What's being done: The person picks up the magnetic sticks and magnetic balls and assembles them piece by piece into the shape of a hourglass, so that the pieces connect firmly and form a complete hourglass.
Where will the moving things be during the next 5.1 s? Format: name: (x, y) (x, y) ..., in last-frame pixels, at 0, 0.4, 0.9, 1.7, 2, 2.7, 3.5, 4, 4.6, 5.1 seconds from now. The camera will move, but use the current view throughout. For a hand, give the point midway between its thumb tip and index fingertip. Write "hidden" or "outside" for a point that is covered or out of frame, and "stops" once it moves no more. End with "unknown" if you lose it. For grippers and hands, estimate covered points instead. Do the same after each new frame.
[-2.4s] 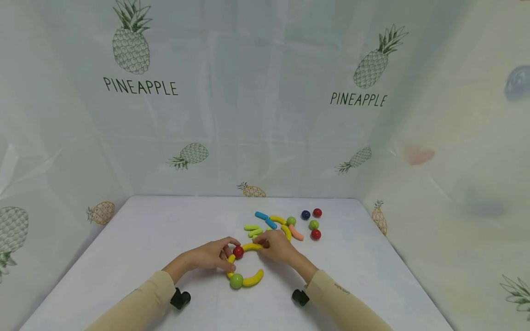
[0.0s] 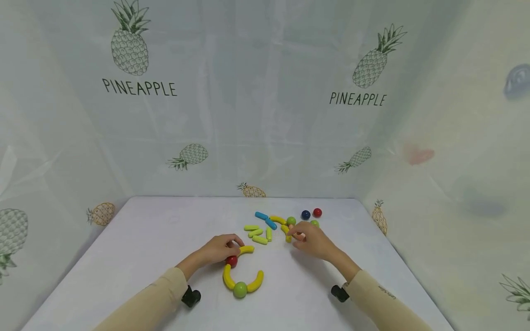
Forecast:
red magnetic ball: (315, 234) (315, 234) (316, 234) (312, 235) (300, 238) (267, 247) (258, 250) stops
right hand: (292, 242) (311, 236) (315, 239) (313, 239) (301, 242) (266, 252) (256, 254) (259, 253) (263, 270) (258, 280)

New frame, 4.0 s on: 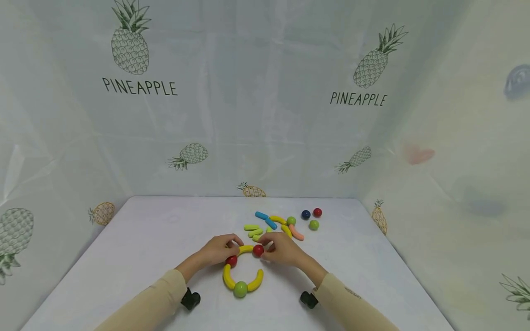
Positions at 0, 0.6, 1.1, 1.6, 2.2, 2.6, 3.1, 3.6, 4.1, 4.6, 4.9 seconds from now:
green magnetic ball: (240, 289) (240, 289) (240, 289) (240, 289) (242, 289) (242, 288) (245, 287) (250, 283) (253, 282) stops
curved yellow magnetic stick: (227, 277) (227, 277) (227, 277) (227, 277) (228, 277) (228, 277) (230, 278) (233, 279) stops
curved yellow magnetic stick: (257, 281) (257, 281) (257, 281) (258, 280) (259, 279) (259, 278) (260, 275) (263, 271) (263, 268) stops
right hand: (260, 253) (263, 270) (258, 280) (258, 282) (261, 280) (260, 276) (261, 270) (263, 264) (263, 258) stops

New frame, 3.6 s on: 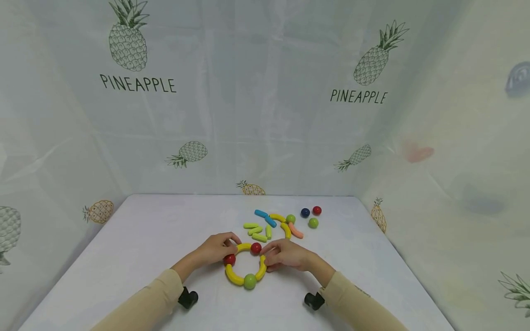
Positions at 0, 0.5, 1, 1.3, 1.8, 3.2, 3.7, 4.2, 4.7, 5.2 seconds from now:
green magnetic ball: (250, 281) (253, 279) (254, 279) (255, 280) (261, 279) stops
curved yellow magnetic stick: (233, 277) (235, 278) (235, 278) (236, 279) (244, 279) (244, 278) (244, 278) (244, 278) (243, 277) (241, 275)
right hand: (263, 262) (262, 256) (261, 256) (260, 256) (264, 255) (268, 249) (269, 231) (268, 234) stops

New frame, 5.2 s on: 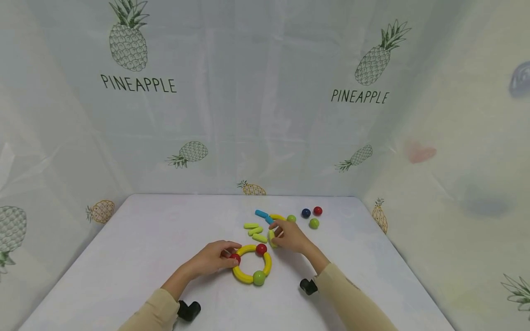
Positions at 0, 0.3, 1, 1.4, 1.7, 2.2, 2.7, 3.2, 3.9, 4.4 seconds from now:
red magnetic ball: (235, 259) (235, 258) (234, 261) (234, 265) (233, 269) (237, 273) stops
green magnetic ball: (258, 278) (258, 278) (259, 278) (261, 277) (264, 277) (267, 271) (268, 269) stops
red magnetic ball: (261, 249) (261, 249) (259, 249) (257, 250) (255, 250) (251, 250) (249, 250) stops
curved yellow magnetic stick: (247, 248) (247, 247) (245, 249) (244, 251) (242, 254) (239, 257) (237, 258) stops
curved yellow magnetic stick: (241, 276) (240, 275) (241, 277) (244, 279) (247, 281) (253, 283) stops
curved yellow magnetic stick: (267, 263) (268, 263) (267, 262) (268, 261) (267, 260) (265, 256) (263, 255) (263, 254) stops
short lime-green magnetic stick: (272, 239) (268, 235) (261, 238) (258, 238) (255, 238) (250, 238) (249, 238) (249, 238) (250, 238) (245, 238)
left hand: (240, 260) (240, 259) (239, 261) (239, 260) (238, 260) (236, 263) (238, 251) (248, 241) stops
right hand: (271, 238) (269, 236) (261, 241) (258, 240) (255, 240) (249, 239) (248, 240) (252, 238) (262, 238) (259, 239)

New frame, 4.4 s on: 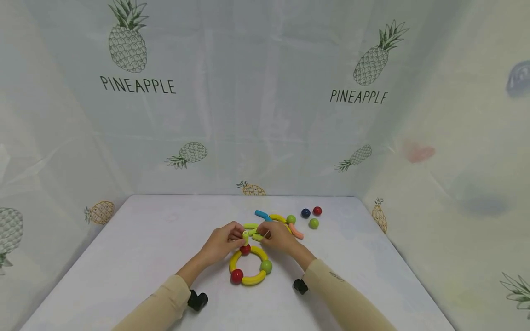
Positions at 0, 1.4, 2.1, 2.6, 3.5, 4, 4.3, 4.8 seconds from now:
green magnetic ball: (266, 267) (264, 264) (264, 264) (265, 257) (261, 252) stops
red magnetic ball: (245, 249) (242, 249) (242, 249) (239, 251) (234, 251) stops
curved yellow magnetic stick: (254, 279) (255, 278) (255, 278) (260, 273) (262, 268) stops
curved yellow magnetic stick: (260, 252) (257, 250) (257, 250) (253, 248) (248, 246) stops
short lime-green magnetic stick: (245, 238) (242, 238) (241, 238) (238, 239) (234, 239) stops
short lime-green magnetic stick: (258, 237) (267, 244) (266, 253) (266, 246) (262, 241) stops
left hand: (245, 241) (242, 241) (242, 241) (238, 242) (234, 244) stops
right hand: (259, 240) (267, 249) (266, 258) (266, 250) (265, 240) (261, 232) (258, 233) (258, 236)

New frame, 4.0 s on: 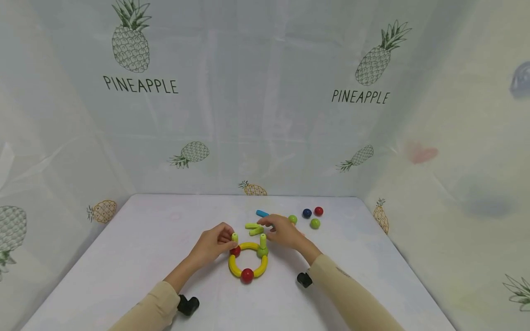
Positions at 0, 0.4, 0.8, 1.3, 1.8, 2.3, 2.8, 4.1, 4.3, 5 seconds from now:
short lime-green magnetic stick: (256, 232) (256, 232) (257, 234) (261, 233) (271, 225) (268, 233) (255, 255) (253, 262) stops
right hand: (262, 232) (259, 232) (259, 236) (262, 234) (270, 228) (269, 237) (255, 259) (254, 264) (270, 252) (307, 226)

